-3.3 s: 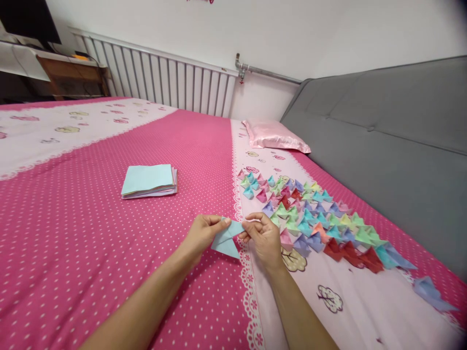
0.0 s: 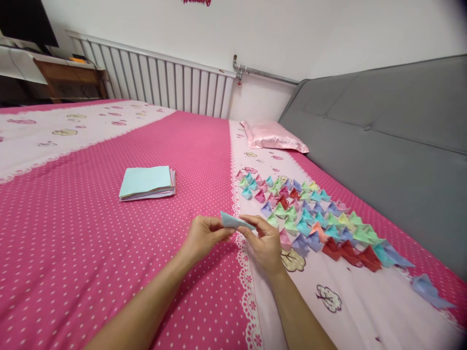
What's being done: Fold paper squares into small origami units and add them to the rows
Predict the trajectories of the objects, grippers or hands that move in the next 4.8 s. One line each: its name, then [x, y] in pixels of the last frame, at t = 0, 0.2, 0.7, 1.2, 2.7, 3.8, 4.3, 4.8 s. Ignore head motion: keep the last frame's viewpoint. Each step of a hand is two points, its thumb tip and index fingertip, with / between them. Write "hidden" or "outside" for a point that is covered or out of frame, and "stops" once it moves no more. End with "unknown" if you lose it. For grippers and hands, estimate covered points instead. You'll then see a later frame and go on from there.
light blue folded origami paper: [235, 222] [231, 218] [232, 216] [233, 221] [231, 226] [238, 232] [245, 223] [236, 231]
left hand: [234, 231]/[235, 233] [233, 227]/[231, 232] [231, 224]/[233, 227] [228, 222]/[232, 228] [230, 222]/[232, 230] [235, 228]/[237, 220] [241, 238]/[247, 224] [230, 233]/[239, 218]
right hand: [240, 226]/[240, 217] [245, 223]/[245, 221] [252, 220]/[249, 222] [246, 226]/[240, 225] [240, 232]/[237, 229] [239, 229]/[239, 228] [246, 224]/[245, 225] [245, 231]/[237, 219]

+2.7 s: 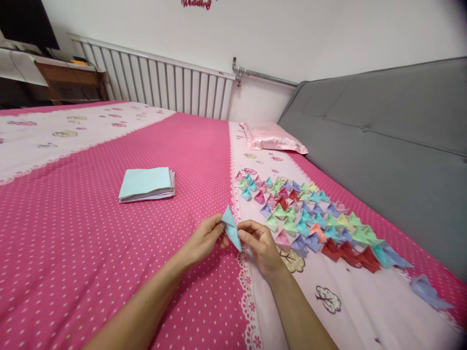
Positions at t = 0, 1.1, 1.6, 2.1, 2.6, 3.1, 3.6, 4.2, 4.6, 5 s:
light blue folded origami paper: [231, 227] [238, 233] [245, 224] [236, 233] [232, 224] [235, 227] [236, 231] [239, 234] [241, 233] [216, 255]
left hand: [229, 223]/[231, 231] [234, 229]/[237, 221] [240, 239]/[246, 225] [230, 234]/[238, 220] [227, 224]/[232, 210] [240, 234]/[235, 208] [248, 239]/[246, 245] [248, 243]/[246, 253] [240, 228]/[244, 238] [213, 218]/[235, 217]
right hand: [239, 233]/[236, 230] [238, 230]/[238, 230] [245, 226]/[245, 226] [244, 232]/[237, 220] [245, 231]/[231, 222] [239, 229]/[244, 227] [242, 227]/[247, 218] [237, 230]/[238, 232] [245, 222]/[243, 227] [220, 237]/[219, 230]

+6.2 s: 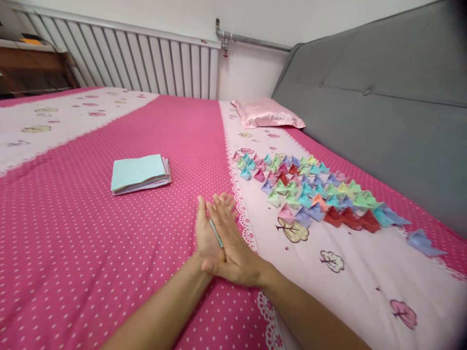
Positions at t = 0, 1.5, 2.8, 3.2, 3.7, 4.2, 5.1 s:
light blue folded origami paper: [216, 233] [231, 205] [227, 217] [232, 211] [234, 212] stops
left hand: [203, 196]/[228, 192] [231, 200]/[234, 200] [229, 206]/[230, 213] [230, 208]/[236, 210] [232, 212]/[238, 205] [239, 216]/[245, 204] [240, 211]/[244, 216]
right hand: [198, 274]/[210, 205] [231, 220]/[242, 185] [232, 225]/[225, 213] [236, 214]/[231, 206] [236, 211]/[234, 211] [236, 211]/[234, 210] [241, 207]/[242, 201]

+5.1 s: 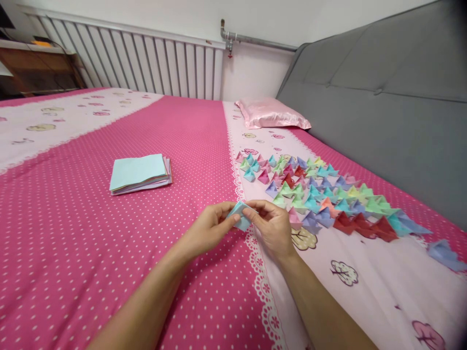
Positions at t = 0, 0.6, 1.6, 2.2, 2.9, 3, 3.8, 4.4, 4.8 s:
light blue folded origami paper: [240, 216] [241, 227] [237, 216] [238, 226] [229, 214] [230, 214] [240, 205] stops
left hand: [243, 216]/[247, 221] [246, 224]/[244, 237] [243, 215]/[244, 221] [246, 220]/[229, 234] [240, 217]/[233, 224] [240, 219]/[232, 228] [242, 211]/[237, 208] [241, 213]/[237, 206] [239, 207]/[237, 210]
right hand: [245, 211]/[245, 204] [241, 216]/[242, 218] [247, 211]/[248, 215] [242, 215]/[242, 217] [241, 216]/[240, 206] [241, 214]/[240, 207] [248, 207]/[247, 205] [248, 210]/[250, 205] [248, 208]/[247, 207]

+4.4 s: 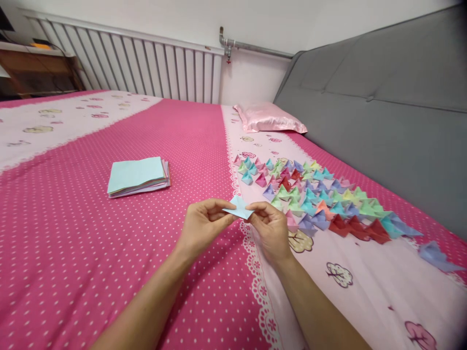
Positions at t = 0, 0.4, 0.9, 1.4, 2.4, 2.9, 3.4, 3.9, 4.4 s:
left hand: [239, 216]/[235, 209] [237, 210]/[235, 213] [238, 209]/[234, 200] [239, 214]/[239, 213] [238, 213]/[239, 217] [244, 221]/[240, 228] [245, 229]/[241, 223] [237, 208]/[239, 215] [236, 214]/[239, 210]

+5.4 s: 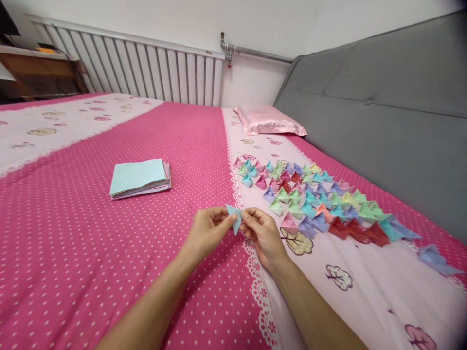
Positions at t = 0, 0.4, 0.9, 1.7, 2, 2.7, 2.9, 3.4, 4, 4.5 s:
left hand: [240, 217]/[241, 221] [238, 215]/[232, 230] [234, 207]/[235, 226] [241, 217]/[243, 208] [240, 223]/[246, 210] [230, 222]/[237, 216] [234, 221]/[240, 213] [238, 221]/[244, 212] [243, 225]/[236, 199] [243, 222]/[240, 231]
right hand: [243, 213]/[242, 215] [242, 214]/[241, 216] [240, 215]/[239, 218] [245, 211]/[243, 212] [241, 215]/[239, 215] [232, 225]/[233, 210] [237, 222]/[235, 210] [247, 223]/[239, 215] [237, 219]/[238, 207] [242, 216]/[243, 213]

